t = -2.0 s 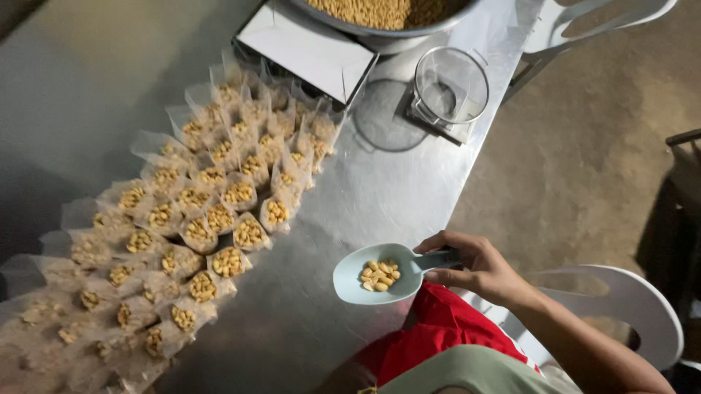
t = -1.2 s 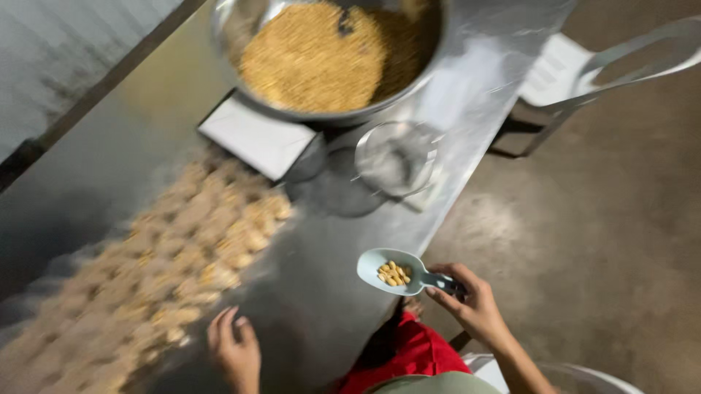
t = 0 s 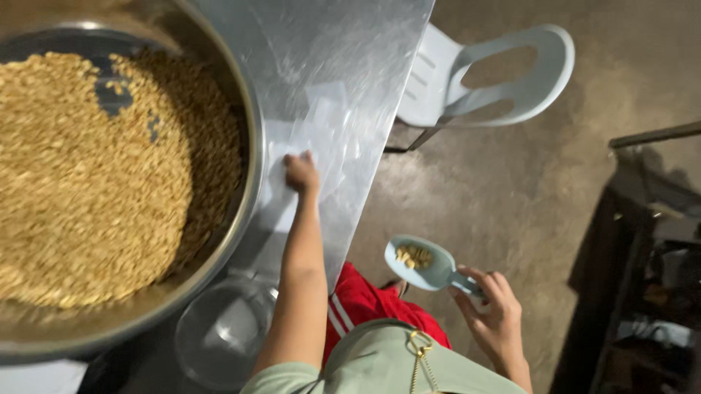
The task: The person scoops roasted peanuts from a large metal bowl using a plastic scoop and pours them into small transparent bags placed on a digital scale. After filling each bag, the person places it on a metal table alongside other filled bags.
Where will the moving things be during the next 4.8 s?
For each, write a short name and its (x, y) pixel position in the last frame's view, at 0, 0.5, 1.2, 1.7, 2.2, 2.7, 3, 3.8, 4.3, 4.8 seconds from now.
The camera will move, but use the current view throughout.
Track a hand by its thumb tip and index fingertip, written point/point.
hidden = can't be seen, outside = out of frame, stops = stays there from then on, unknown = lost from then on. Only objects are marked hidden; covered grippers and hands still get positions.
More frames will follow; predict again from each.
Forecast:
light blue plastic scoop: (429, 267) (379, 234) (101, 235) (121, 255) (90, 342) (58, 380) outside (143, 63) (72, 251) outside
small transparent peanut bag: (280, 188) (203, 350) hidden hidden outside outside outside outside outside outside
left hand: (307, 152)/(294, 157) (278, 212)/(275, 214) outside outside outside (96, 345)/(24, 348) (93, 337)/(17, 342) (117, 355)/(55, 361) (60, 384)/(5, 382) (78, 348)/(23, 350)
right hand: (455, 286)/(466, 265) (417, 246)/(414, 227) (113, 229)/(102, 211) (143, 238)/(130, 226) (141, 314)/(114, 302) (103, 342)/(58, 347) (71, 365)/(30, 368) (159, 67)/(133, 35) (111, 246)/(114, 233) outside/(6, 380)

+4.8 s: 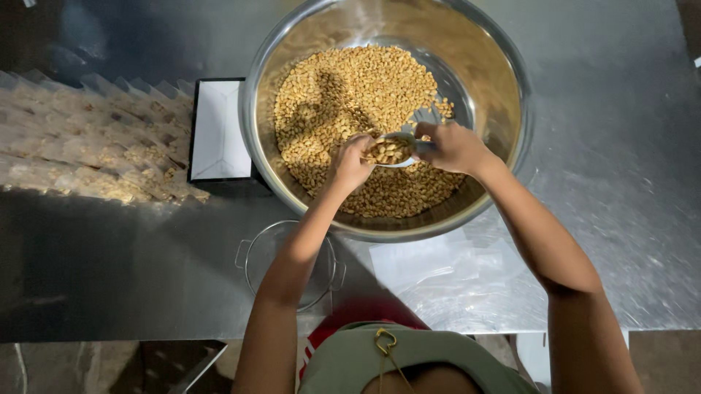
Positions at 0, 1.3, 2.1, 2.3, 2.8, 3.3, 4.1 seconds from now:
light blue plastic scoop: (394, 150) (406, 142) (395, 151) (400, 149) (404, 151) (406, 146) (405, 144)
small transparent peanut bag: (357, 156) (345, 226) (345, 263) (329, 254) (271, 213) (269, 225) (268, 223)
left hand: (368, 161)/(368, 142) (333, 252)/(328, 218) (345, 272)/(336, 249) (322, 261)/(317, 234) (268, 221)/(259, 198) (268, 229)/(264, 215) (264, 235)/(259, 225)
right hand: (414, 157)/(416, 137) (412, 157)/(426, 148) (402, 161)/(416, 152) (408, 162)/(422, 152) (410, 160)/(425, 151) (413, 157)/(425, 147) (415, 155)/(424, 145)

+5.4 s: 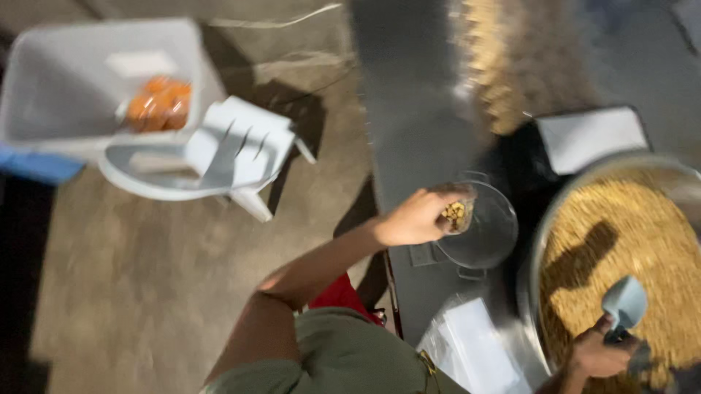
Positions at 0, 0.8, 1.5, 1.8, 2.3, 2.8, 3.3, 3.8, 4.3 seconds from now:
light blue plastic scoop: (624, 306) (421, 167) (397, 88) (412, 111) (413, 129) (410, 127) (401, 130) (400, 146) (369, 156)
small transparent peanut bag: (456, 211) (280, 148) (364, 48) outside outside outside outside outside hidden
left hand: (446, 225)/(470, 191) (276, 147)/(286, 130) (358, 51)/(370, 34) outside outside outside outside outside (316, 84)/(325, 92)
right hand: (609, 314)/(622, 337) (410, 198)/(419, 201) (379, 99)/(390, 108) (398, 107)/(406, 124) (397, 123)/(387, 127) (394, 120)/(382, 121) (390, 122)/(380, 129) (390, 140)/(388, 150) (345, 156)/(354, 166)

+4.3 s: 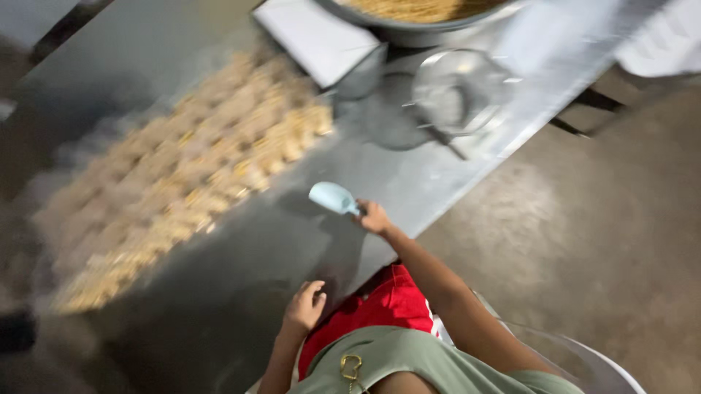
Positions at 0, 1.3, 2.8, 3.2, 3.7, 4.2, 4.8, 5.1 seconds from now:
light blue plastic scoop: (335, 199) (660, 281) (434, 20) (409, 42) outside (416, 18) (414, 20) (413, 27)
small transparent peanut bag: hidden (490, 68) (582, 170) (531, 191) (371, 93) (370, 65) stops
left hand: (323, 293)/(322, 280) (510, 62)/(489, 66) (580, 183)/(569, 181) (527, 190)/(516, 188) (386, 83)/(385, 74) (364, 62)/(358, 53) (364, 69)/(349, 54) (369, 68)/(349, 52)
right hand: (354, 217)/(354, 203) (650, 292)/(650, 294) (456, 12)/outside (406, 48)/(401, 30) outside (443, 6)/outside (441, 10)/outside (440, 14)/outside

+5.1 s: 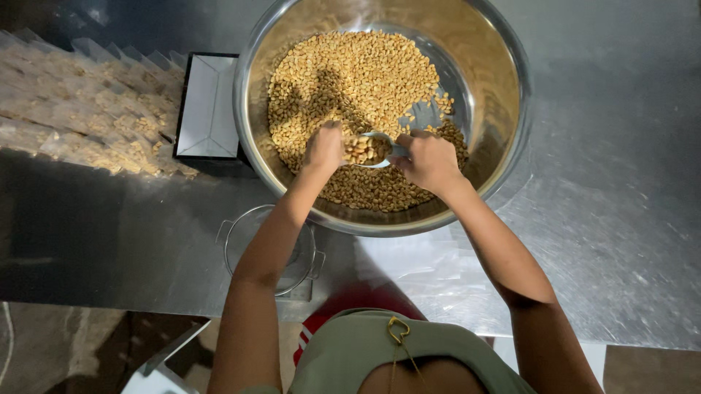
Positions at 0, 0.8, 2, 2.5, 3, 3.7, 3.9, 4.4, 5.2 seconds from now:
light blue plastic scoop: (371, 150) (369, 145) (384, 138) (374, 139) (404, 100) (376, 151) (380, 152) (382, 149) (383, 146)
small transparent peanut bag: (336, 149) (343, 157) (338, 159) (348, 150) (343, 161) (331, 267) (326, 271) (293, 258) (238, 230)
left hand: (336, 149)/(336, 127) (349, 147)/(340, 134) (347, 155)/(343, 146) (361, 158)/(351, 139) (353, 162)/(348, 133) (343, 272)/(329, 252) (331, 277)/(321, 264) (300, 264)/(294, 232) (243, 225)/(230, 212)
right hand: (390, 161)/(403, 149) (383, 156)/(389, 141) (406, 151)/(414, 132) (392, 148)/(397, 132) (417, 127)/(433, 108) (394, 167)/(402, 157) (397, 169)/(407, 160) (400, 164)/(409, 156) (402, 162)/(408, 152)

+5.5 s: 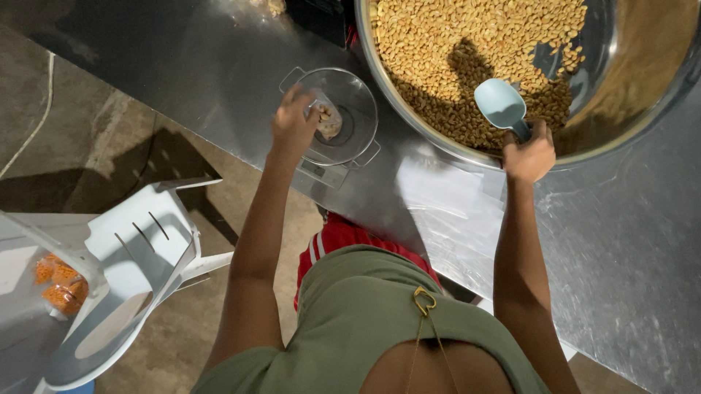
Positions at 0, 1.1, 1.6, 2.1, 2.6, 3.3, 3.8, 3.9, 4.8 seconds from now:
light blue plastic scoop: (503, 106) (494, 113) (471, 97) (416, 106) (367, 141) (467, 140) (465, 149) (455, 158) (411, 167)
left hand: (318, 107)/(314, 93) (305, 106)/(302, 96) (275, 176)/(266, 162) (252, 142)/(245, 130) (304, 147)/(308, 118) (276, 165)/(272, 146) (291, 165)/(290, 147) (297, 168)/(296, 148) (306, 176)/(307, 161)
right hand: (512, 132)/(526, 126) (502, 140)/(519, 135) (487, 108)/(493, 96) (440, 130)/(448, 111) (390, 160)/(395, 139) (476, 156)/(488, 144) (477, 178)/(489, 162) (470, 188)/(482, 173) (432, 186)/(435, 171)

